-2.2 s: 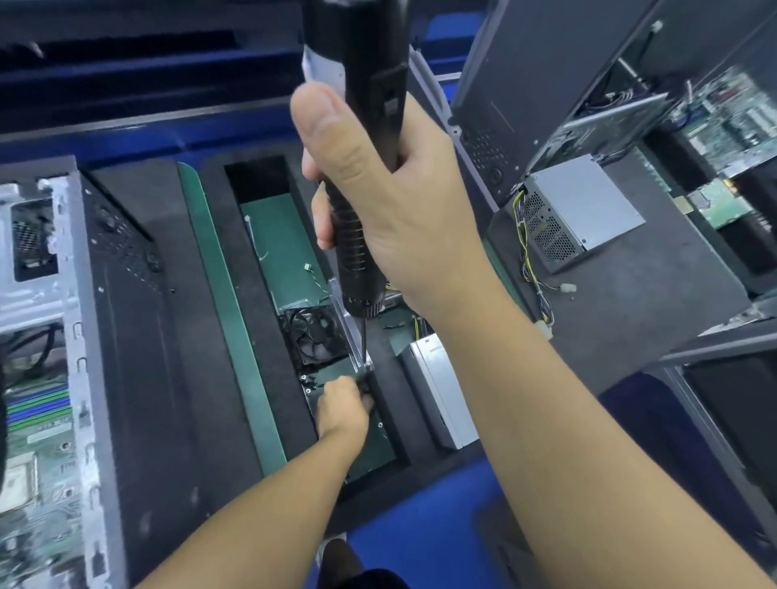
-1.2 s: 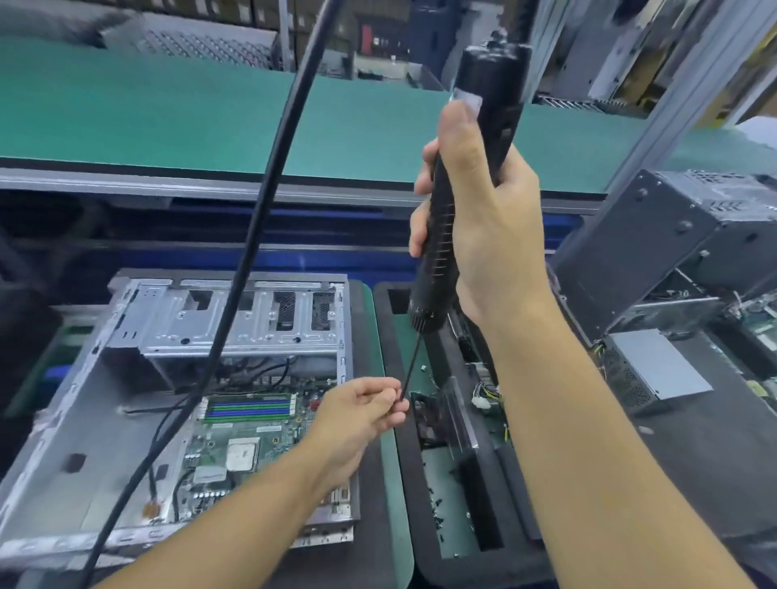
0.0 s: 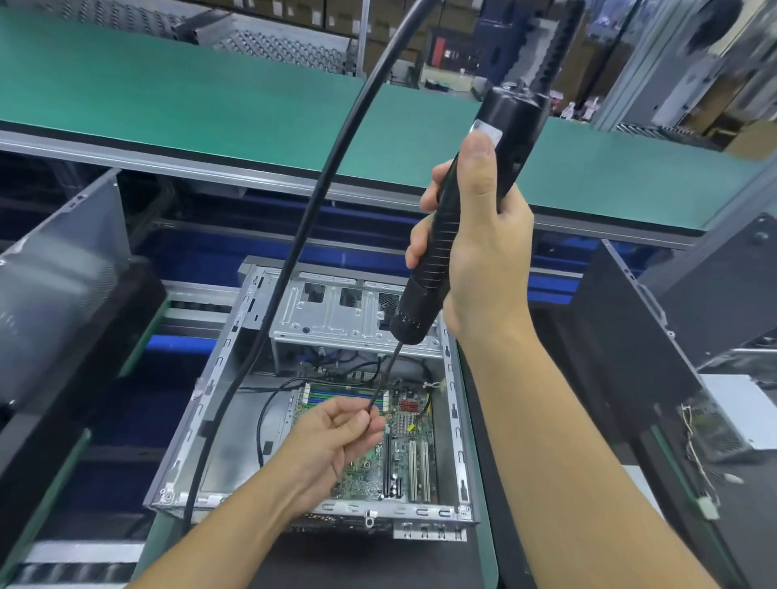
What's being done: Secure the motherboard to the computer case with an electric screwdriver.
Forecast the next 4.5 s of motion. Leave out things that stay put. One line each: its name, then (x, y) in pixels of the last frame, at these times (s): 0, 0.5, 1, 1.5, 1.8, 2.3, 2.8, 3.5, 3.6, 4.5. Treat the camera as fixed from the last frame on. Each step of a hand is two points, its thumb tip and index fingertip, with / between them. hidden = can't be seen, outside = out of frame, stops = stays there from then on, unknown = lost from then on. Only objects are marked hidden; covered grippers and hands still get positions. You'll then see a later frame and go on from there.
black corded electric screwdriver: (465, 215) (430, 253) (302, 255) (295, 284) (294, 285) (295, 289) (287, 300) (292, 302) (293, 302) (438, 198)
small screw: (368, 412) (370, 400) (304, 378) (295, 390) (298, 392) (298, 394) hidden hidden hidden hidden
left hand: (367, 420)/(367, 405) (371, 406)/(373, 397) (298, 391)/(301, 386) (288, 407)/(293, 401) (291, 410)/(296, 403) (292, 410)/(292, 403) (294, 425)/(292, 415) (290, 434)/(292, 417) (289, 430)/(291, 418) (374, 355)/(358, 386)
right hand: (465, 141)/(433, 186) (418, 212)/(405, 235) (269, 251)/(280, 231) (265, 274)/(276, 256) (263, 276)/(274, 258) (265, 283)/(276, 268) (256, 308)/(263, 294) (259, 311)/(272, 306) (258, 310)/(265, 295) (409, 185)/(420, 188)

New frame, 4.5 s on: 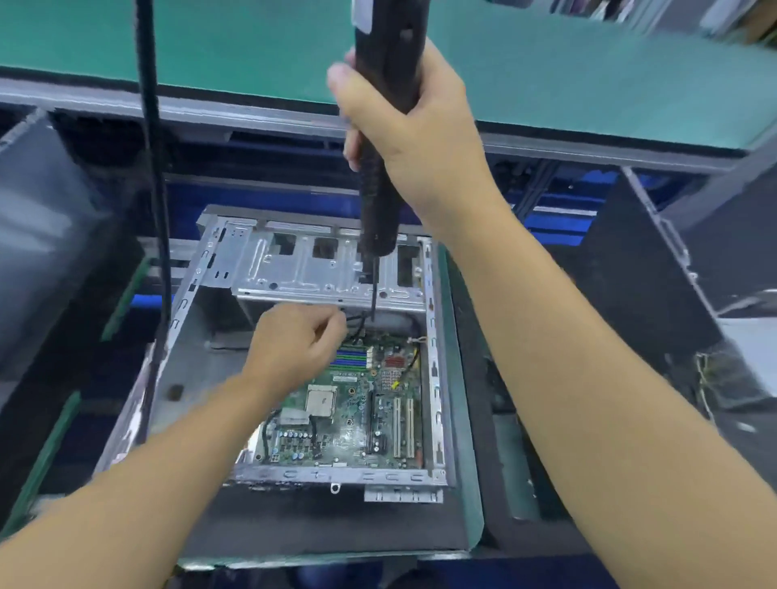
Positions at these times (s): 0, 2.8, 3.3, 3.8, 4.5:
black corded electric screwdriver: (385, 109) hidden (683, 64) (429, 63) (453, 76)
small screw: hidden hidden (497, 327) (341, 324) (347, 316)
left hand: (336, 314)/(321, 348) (542, 450)/(543, 453) (500, 315)/(502, 321) (341, 313)/(349, 316) (339, 322)/(347, 318)

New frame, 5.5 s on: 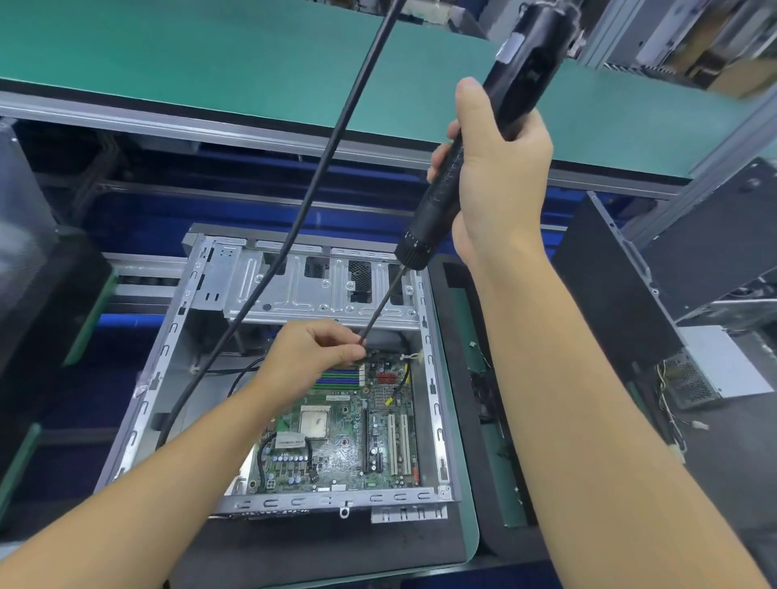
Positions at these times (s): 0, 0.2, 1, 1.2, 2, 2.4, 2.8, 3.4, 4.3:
black corded electric screwdriver: (482, 138) (481, 155) (439, 249) (421, 273) (406, 289) (395, 292) (394, 294) (397, 294) (684, 250)
small screw: (361, 344) (368, 346) (389, 375) (381, 381) (377, 382) hidden hidden hidden hidden
left hand: (362, 351)/(360, 343) (372, 351)/(376, 325) (380, 387)/(382, 377) (370, 391)/(368, 384) (372, 394)/(364, 383) (355, 397)/(361, 366) (344, 392)/(343, 350) (337, 393)/(341, 356) (537, 407)/(550, 416)
right hand: (459, 93)/(467, 118) (452, 116)/(464, 137) (411, 225)/(424, 226) (392, 252)/(408, 243) (376, 279)/(396, 271) (364, 288)/(385, 277) (364, 287)/(377, 284) (363, 290)/(376, 283) (648, 240)/(670, 240)

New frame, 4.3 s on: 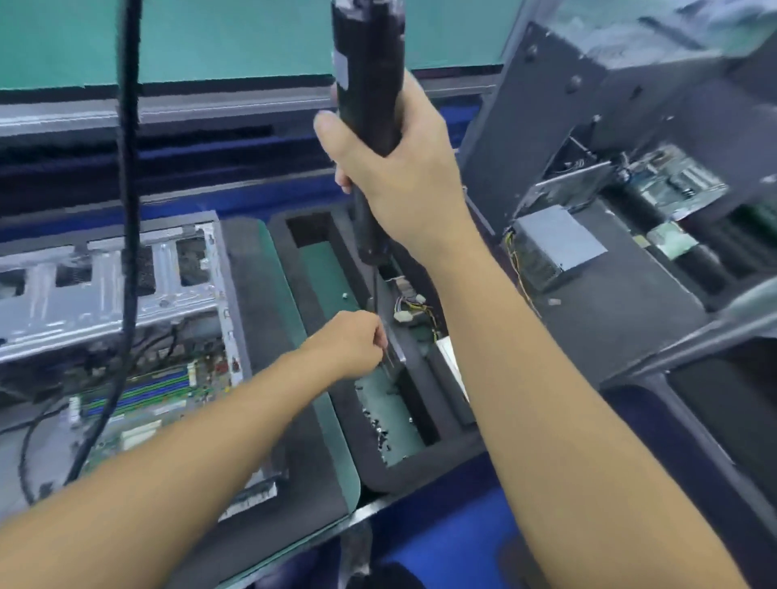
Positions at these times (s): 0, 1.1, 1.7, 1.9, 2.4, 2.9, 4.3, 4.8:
black corded electric screwdriver: (370, 128) (432, 251) (440, 261) (441, 263) (421, 229) (85, 16) outside outside
small screw: hidden hidden hidden hidden hidden (211, 312) (123, 350) (127, 349)
left hand: (368, 343)/(385, 347) (367, 403)/(376, 404) (376, 416)/(385, 410) (377, 416)/(383, 408) (386, 366)/(387, 362) (197, 324)/(210, 310) (126, 363)/(120, 350) (129, 357)/(129, 349)
right hand: (327, 125)/(350, 118) (408, 249)/(418, 244) (412, 258)/(430, 251) (409, 259)/(429, 250) (389, 224)/(403, 217) outside outside outside

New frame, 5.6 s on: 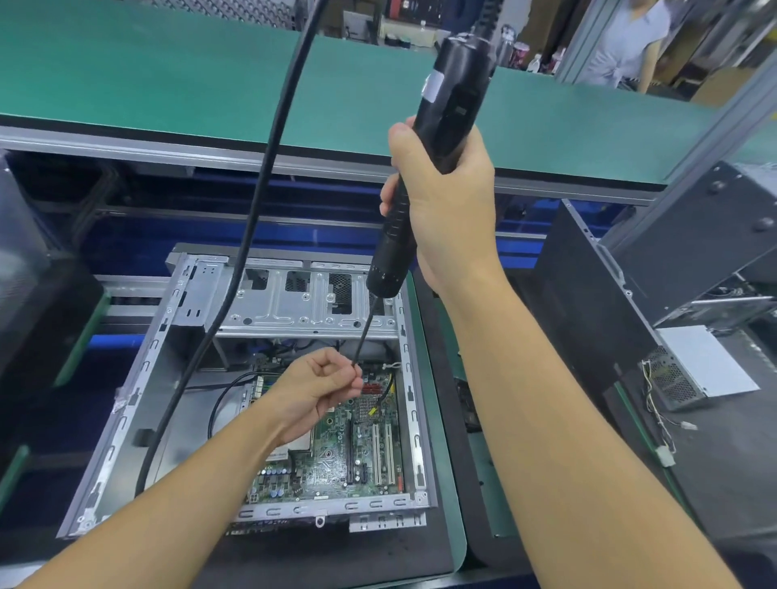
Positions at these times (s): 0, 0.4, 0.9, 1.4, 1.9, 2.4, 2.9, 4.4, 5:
black corded electric screwdriver: (429, 168) (424, 245) (407, 277) (405, 287) (386, 296) (383, 297) (383, 297) (372, 273) (406, 201)
small screw: (354, 367) (389, 390) hidden hidden hidden hidden hidden hidden hidden
left hand: (351, 375)/(351, 366) (389, 402)/(386, 394) (389, 398)/(379, 386) (394, 396)/(383, 388) (391, 398)/(383, 394) (358, 383)/(377, 384) (368, 390)/(379, 384) (375, 402)/(387, 392) (323, 363)/(317, 372)
right hand: (393, 136)/(409, 145) (395, 222)/(406, 219) (380, 261)/(393, 257) (376, 276)/(391, 270) (359, 293)/(377, 287) (356, 293)/(373, 285) (357, 289)/(377, 285) (340, 261)/(353, 236) (367, 192)/(386, 180)

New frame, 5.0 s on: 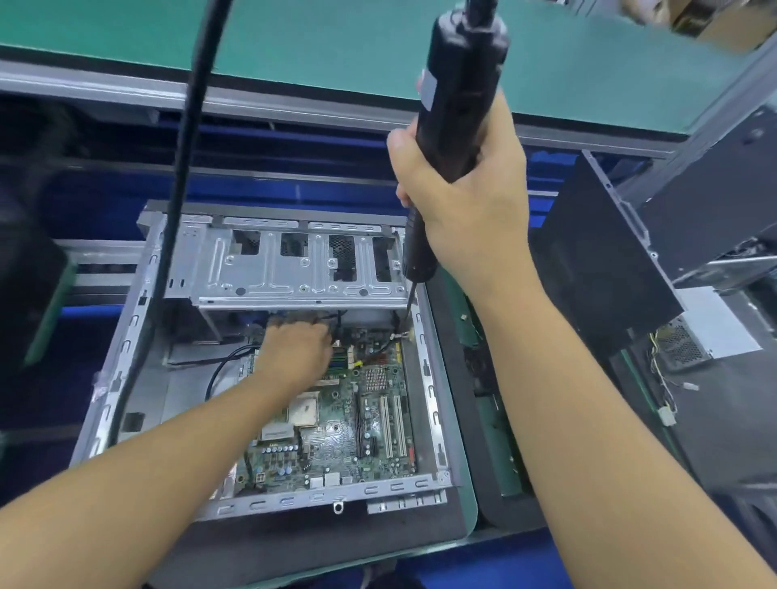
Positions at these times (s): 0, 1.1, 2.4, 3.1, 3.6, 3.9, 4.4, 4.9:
black corded electric screwdriver: (446, 148) (434, 197) (363, 165) (369, 185) (363, 192) (373, 193) (390, 191) (440, 115)
left hand: (326, 336)/(320, 346) (245, 358)/(250, 338) (234, 389)/(254, 382) (216, 396)/(259, 369) (247, 474)/(249, 365) (248, 474)/(251, 365) (237, 452)/(245, 366) (285, 346)/(297, 347)
right hand: (396, 135)/(421, 120) (394, 183)/(415, 179) (326, 161)/(348, 159) (333, 167)/(350, 166) (327, 174)/(342, 173) (337, 173)/(350, 169) (353, 174)/(371, 178) (395, 81)/(414, 76)

